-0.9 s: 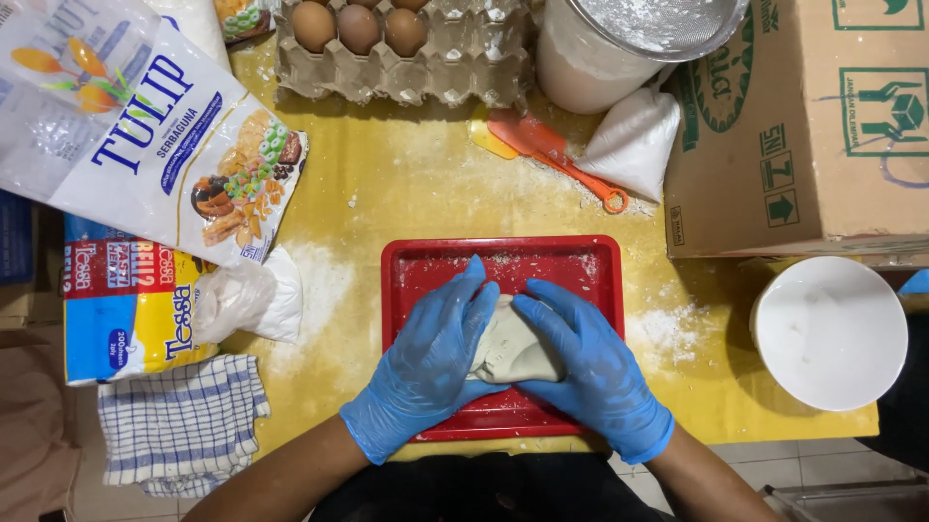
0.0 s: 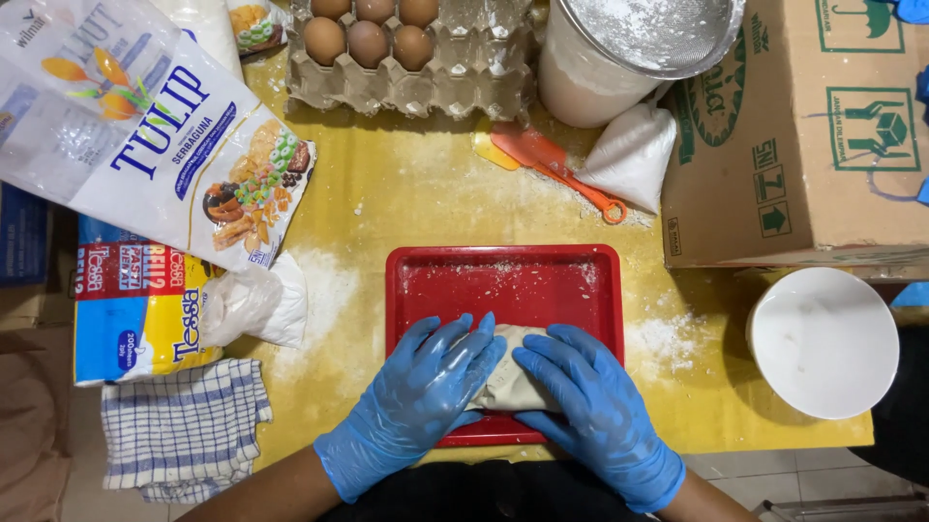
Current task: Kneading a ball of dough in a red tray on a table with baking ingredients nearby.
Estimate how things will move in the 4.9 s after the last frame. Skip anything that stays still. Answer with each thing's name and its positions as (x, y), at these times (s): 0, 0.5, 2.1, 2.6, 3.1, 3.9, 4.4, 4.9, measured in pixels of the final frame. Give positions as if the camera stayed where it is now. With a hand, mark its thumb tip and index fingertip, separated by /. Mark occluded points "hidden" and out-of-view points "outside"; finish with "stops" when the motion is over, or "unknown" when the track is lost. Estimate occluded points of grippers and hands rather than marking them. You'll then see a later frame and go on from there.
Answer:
ball of white dough: (511, 368) (504, 355) (521, 453) (521, 469) (516, 458) (509, 361) (512, 381) (521, 373)
left hand: (491, 388)/(499, 342) (479, 396)/(496, 328) (459, 422)/(514, 293) (511, 311)/(567, 285) (536, 390)/(539, 335) (515, 377)/(511, 349) (498, 389)/(495, 369) (514, 414)/(488, 361)
right hand: (515, 410)/(519, 352) (522, 385)/(522, 328) (550, 498)/(522, 389) (594, 521)/(522, 406) (581, 498)/(551, 352) (522, 391)/(523, 357) (524, 421)/(533, 376) (537, 438)/(548, 361)

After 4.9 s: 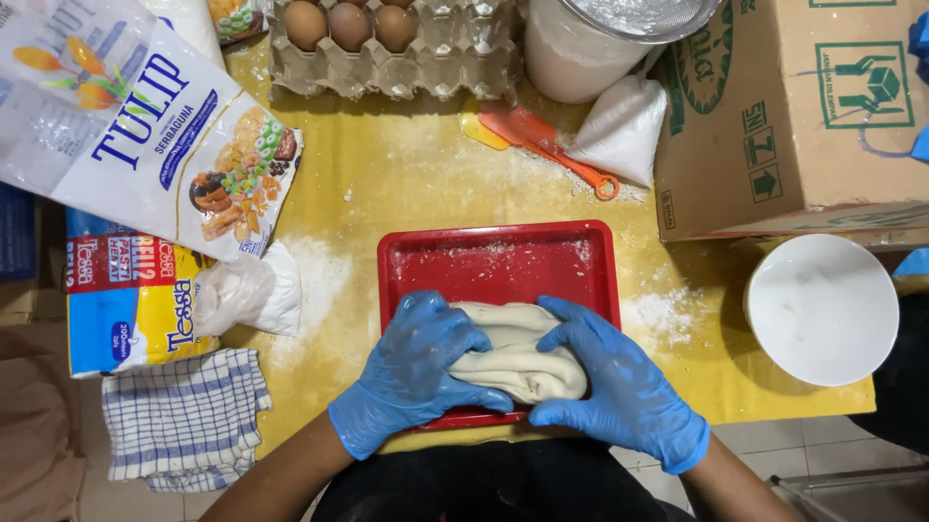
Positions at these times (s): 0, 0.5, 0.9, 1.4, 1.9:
ball of white dough: (512, 354) (504, 338) (502, 332) stops
left hand: (506, 394)/(479, 344) (508, 386)/(476, 285) (511, 359)/(475, 304) (510, 347)/(477, 296) (492, 364)/(493, 290)
right hand: (530, 418)/(540, 341) (520, 350)/(520, 296) (517, 326)/(521, 303) (521, 315)/(528, 283) (505, 364)/(516, 289)

